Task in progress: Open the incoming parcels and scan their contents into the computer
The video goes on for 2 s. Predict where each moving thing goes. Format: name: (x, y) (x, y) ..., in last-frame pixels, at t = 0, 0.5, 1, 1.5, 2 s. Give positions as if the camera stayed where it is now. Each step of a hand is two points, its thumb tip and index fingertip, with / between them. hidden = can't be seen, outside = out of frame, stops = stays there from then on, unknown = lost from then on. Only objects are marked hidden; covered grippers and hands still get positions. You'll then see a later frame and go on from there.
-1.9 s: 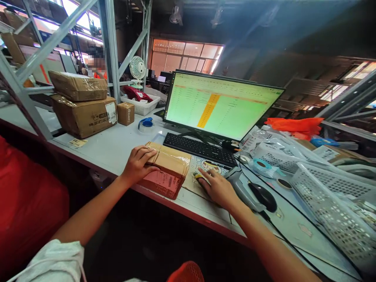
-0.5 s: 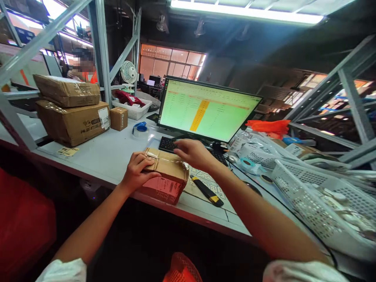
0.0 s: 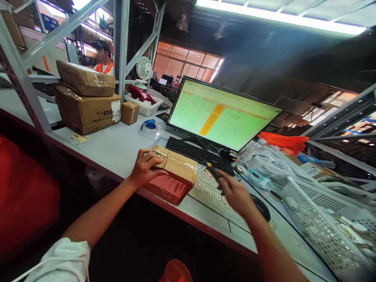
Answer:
black and yellow utility knife: (216, 175) (164, 151) (203, 167) (220, 193) (221, 195)
left hand: (167, 171)/(162, 161) (167, 170)/(160, 162) (167, 170)/(161, 161) (178, 179)/(176, 160) (180, 176)/(175, 164)
right hand: (217, 176)/(211, 169) (169, 152)/(164, 154) (207, 169)/(200, 170) (222, 197)/(217, 186) (184, 161)/(180, 152)

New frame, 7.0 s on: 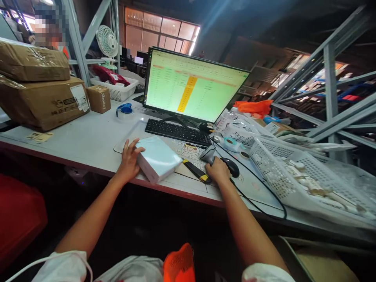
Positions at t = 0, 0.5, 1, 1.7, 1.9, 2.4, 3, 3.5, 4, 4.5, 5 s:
gray barcode scanner: (210, 157) (184, 126) (195, 139) (207, 153) (211, 156) (219, 165) stops
white and pink beauty product box: (157, 158) (160, 160) (162, 161) (152, 146) (151, 146) (149, 149) (147, 151) stops
left hand: (140, 161)/(144, 149) (141, 163)/(141, 148) (140, 164)/(144, 149) (146, 159)/(137, 154) (145, 158)/(136, 154) (144, 156)/(136, 156) stops
right hand: (208, 164)/(213, 160) (181, 134)/(193, 139) (193, 144)/(196, 148) (194, 143)/(194, 139) (199, 138)/(198, 137) (229, 164)/(232, 159) stops

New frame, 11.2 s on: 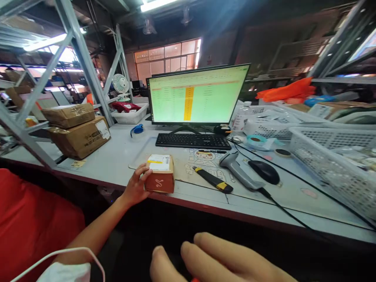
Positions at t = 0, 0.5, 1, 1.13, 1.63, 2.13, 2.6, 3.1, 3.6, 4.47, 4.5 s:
gray barcode scanner: (240, 170) (240, 170) (240, 170) (240, 170) (232, 163) (234, 163) (235, 162) (231, 163) (233, 163) stops
small brown beauty carton: (159, 173) (158, 173) (143, 166) (147, 167) (164, 175) (165, 177) (159, 168) (159, 166) (160, 166) (160, 172) (160, 172)
left hand: (154, 186)/(153, 170) (146, 184)/(145, 167) (132, 180)/(126, 158) (133, 178)/(132, 162) (144, 176)/(152, 178) (146, 178)/(153, 179) (152, 180)/(142, 163) (153, 178)/(142, 162) (154, 175)/(147, 160) (148, 177)/(145, 160) (148, 177)/(145, 160)

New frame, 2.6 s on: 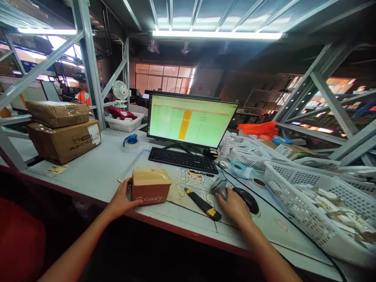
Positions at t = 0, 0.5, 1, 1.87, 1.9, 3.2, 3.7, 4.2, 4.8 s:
gray barcode scanner: (221, 187) (217, 187) (218, 188) (221, 188) (220, 188) hidden (220, 191) (201, 171) (176, 166)
left hand: (141, 200)/(133, 179) (142, 197)/(132, 177) (143, 194)/(137, 176) (137, 196)/(137, 176) (137, 196)/(137, 176) (137, 195)/(136, 176) (136, 194)/(138, 180) (134, 195)/(138, 183) (132, 194)/(138, 183)
right hand: (218, 194)/(224, 193) (204, 166)/(206, 164) (199, 168)/(199, 165) (219, 193)/(226, 189) (219, 193)/(226, 189) (191, 167)/(195, 169) (218, 198)/(227, 192) (200, 181)/(206, 185) (178, 176)/(188, 177)

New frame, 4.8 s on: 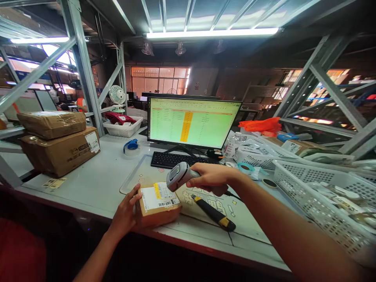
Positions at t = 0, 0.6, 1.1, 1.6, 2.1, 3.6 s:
gray barcode scanner: (182, 175) (226, 183) (233, 198) hidden hidden hidden
small brown beauty carton: (158, 204) (157, 200) (150, 187) stops
left hand: (136, 207)/(142, 195) (137, 206)/(136, 189) (147, 201)/(131, 182) stops
right hand: (186, 188)/(197, 187) (225, 190)/(227, 187) (221, 174)/(221, 168) (205, 172)/(205, 169) (202, 170)/(200, 164) (307, 217)/(291, 226)

